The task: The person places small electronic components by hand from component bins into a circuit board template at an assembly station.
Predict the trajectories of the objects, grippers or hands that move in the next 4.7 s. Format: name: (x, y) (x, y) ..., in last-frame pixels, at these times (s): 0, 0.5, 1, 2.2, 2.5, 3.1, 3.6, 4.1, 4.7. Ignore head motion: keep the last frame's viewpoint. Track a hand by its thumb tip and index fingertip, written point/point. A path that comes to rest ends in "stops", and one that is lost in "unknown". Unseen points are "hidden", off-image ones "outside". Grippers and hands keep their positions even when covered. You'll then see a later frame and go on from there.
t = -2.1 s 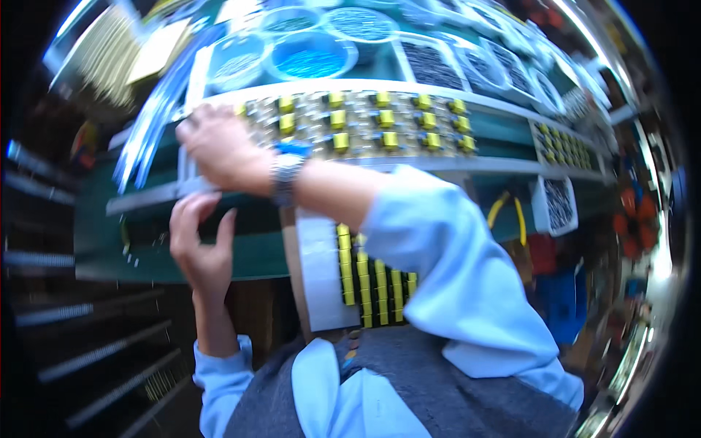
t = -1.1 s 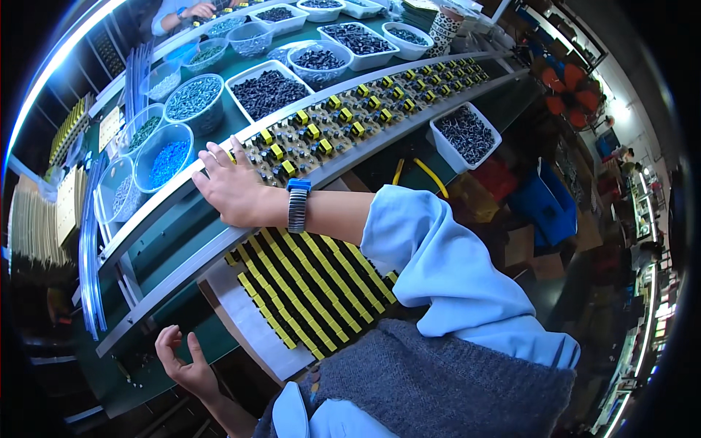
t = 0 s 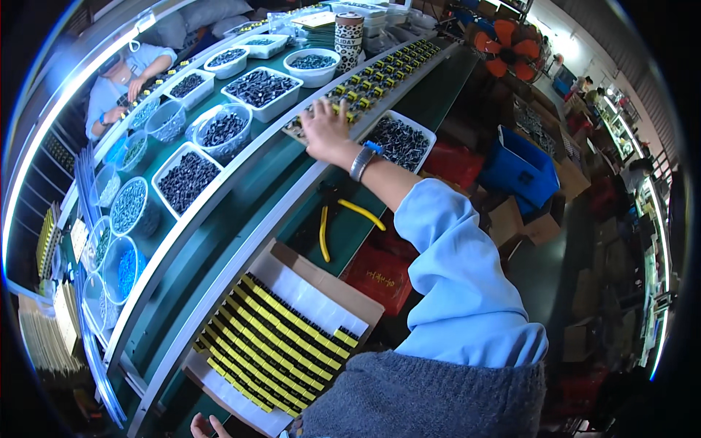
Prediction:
circuit board populated with yellow components: (331, 112) (385, 71) (398, 65) hidden hidden hidden hidden hidden hidden
circuit board populated with yellow components: (373, 81) (415, 55) (416, 53) hidden hidden hidden hidden hidden hidden
circuit board populated with yellow components: (404, 61) (432, 45) hidden hidden hidden hidden hidden hidden hidden
cardboard tray of yellow transformers: (279, 342) (279, 342) (279, 342) (222, 403) outside outside outside outside outside
left hand: (208, 416)/(199, 413) (231, 423)/(227, 421) (228, 428)/(235, 420) outside outside outside outside outside (89, 316)/(68, 318)
right hand: (311, 141)/(305, 118) (377, 76)/(376, 68) (368, 77)/(369, 58) (271, 378)/(240, 357) outside/(147, 436) (140, 436)/(135, 428) outside/(98, 437) (106, 330)/(82, 312) (267, 258)/(250, 237)

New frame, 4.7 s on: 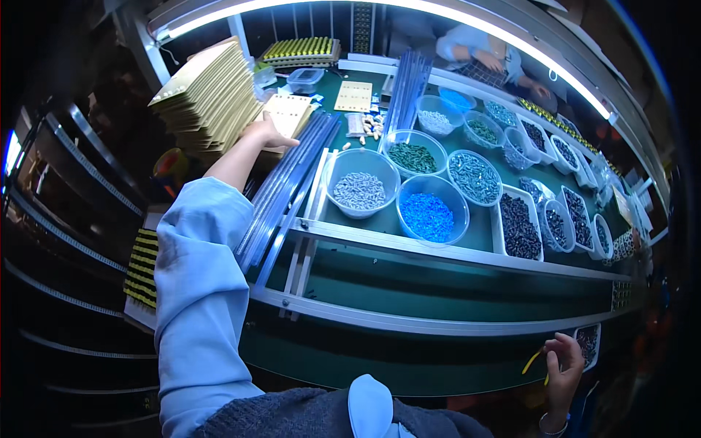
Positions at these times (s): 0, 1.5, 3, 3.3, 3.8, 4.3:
tan circuit board with metal pins: hidden (410, 288) (502, 290) (498, 280) (496, 288) (496, 287)
tan circuit board with metal pins: hidden (407, 318) (398, 274) stops
left hand: (291, 145)/(262, 114) (356, 333)/(391, 255) (402, 345)/(379, 292) (368, 337)/(347, 296) (342, 321)/(328, 287) (334, 311)/(325, 284)
right hand: (547, 353)/(554, 333) (462, 275)/(446, 271) (535, 281)/(528, 274) (527, 280)/(520, 273) (526, 284)/(520, 278) (525, 283)/(520, 279)

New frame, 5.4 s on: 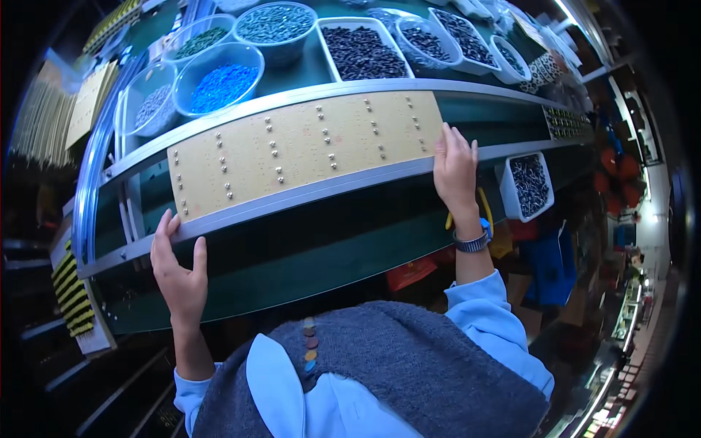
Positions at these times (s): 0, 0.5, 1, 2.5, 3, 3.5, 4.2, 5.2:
tan circuit board with metal pins: (372, 131) (356, 129) stops
clear plastic bowl of grey components: (151, 102) (151, 102) (157, 101) (237, 282) stops
left hand: (195, 245)/(172, 216) (161, 241)/(141, 213) (126, 121)/(129, 129) (264, 278)/(263, 268) (242, 263)/(240, 262) (242, 267)/(241, 264) (243, 288)/(251, 283) (170, 165)/(171, 157)
right hand: (435, 140)/(441, 127) (416, 157)/(426, 129) (437, 180)/(444, 156) (299, 275)/(294, 266) (276, 264)/(280, 260) (279, 272)/(278, 266) (276, 284)/(271, 272) (256, 273)/(241, 270)

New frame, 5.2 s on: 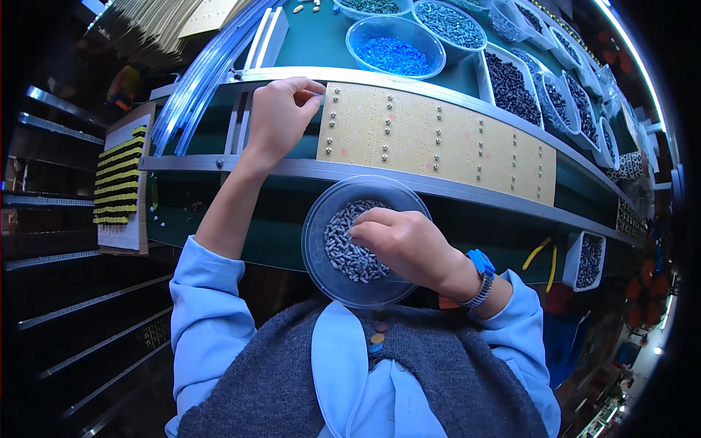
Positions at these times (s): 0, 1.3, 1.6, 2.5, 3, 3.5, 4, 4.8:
left hand: (318, 98)/(320, 91) (323, 104)/(328, 90) (346, 150)/(355, 136) (369, 240)/(374, 235) (371, 239)/(374, 237) (318, 144)/(323, 133) (317, 123)/(320, 114) (321, 128)/(325, 117)
right hand: (368, 240)/(356, 231) (372, 215)/(360, 203) (401, 106)/(400, 103) (393, 103)/(394, 101) (394, 105)/(396, 105) (381, 230)/(381, 220) (363, 241)/(362, 236) (363, 239)/(353, 230)

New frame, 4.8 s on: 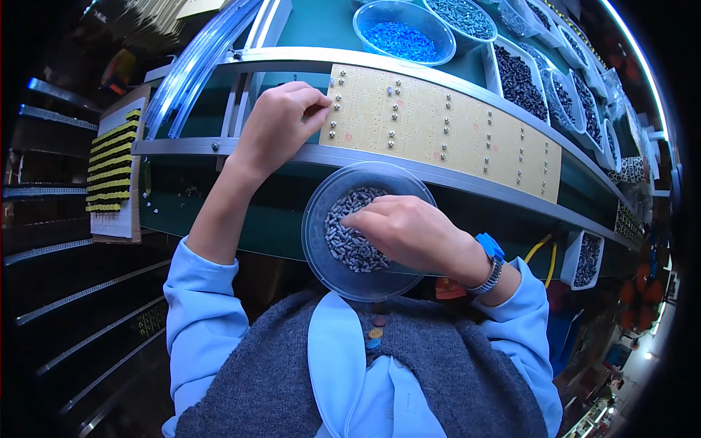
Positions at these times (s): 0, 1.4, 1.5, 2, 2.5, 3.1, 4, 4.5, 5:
left hand: (323, 112)/(327, 101) (367, 227)/(365, 223) (367, 228)/(365, 224) (371, 229)/(375, 221) (369, 226)/(374, 220) (369, 224)/(374, 221) (326, 151)/(334, 140) (314, 136)/(316, 128) (316, 137)/(317, 130)
right hand: (365, 228)/(355, 219) (396, 118)/(400, 117) (399, 116)/(401, 113) (403, 120)/(399, 110) (404, 114)/(409, 113) (396, 120)/(399, 118) (378, 216)/(377, 206) (360, 226)/(359, 222) (358, 236)/(365, 230)

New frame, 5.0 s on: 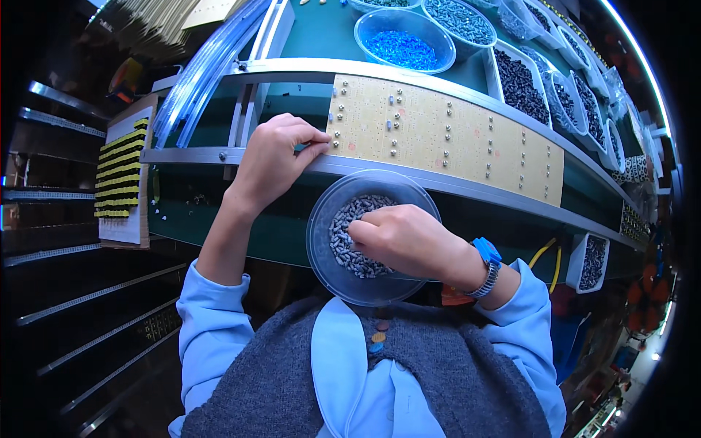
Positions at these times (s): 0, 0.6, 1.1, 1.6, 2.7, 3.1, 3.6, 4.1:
left hand: (322, 147)/(323, 139) (322, 153)/(329, 136) (367, 243)/(370, 236) (376, 245)/(378, 240) (372, 238)/(378, 237) (395, 211)/(410, 204) (420, 106)/(423, 101) (422, 112)/(424, 106)
right hand: (363, 244)/(370, 238) (384, 196)/(375, 187) (401, 148)/(404, 147) (402, 157)/(406, 154) (399, 151)/(406, 150) (434, 263)/(442, 257) (418, 249)/(422, 246) (420, 246)/(419, 242)

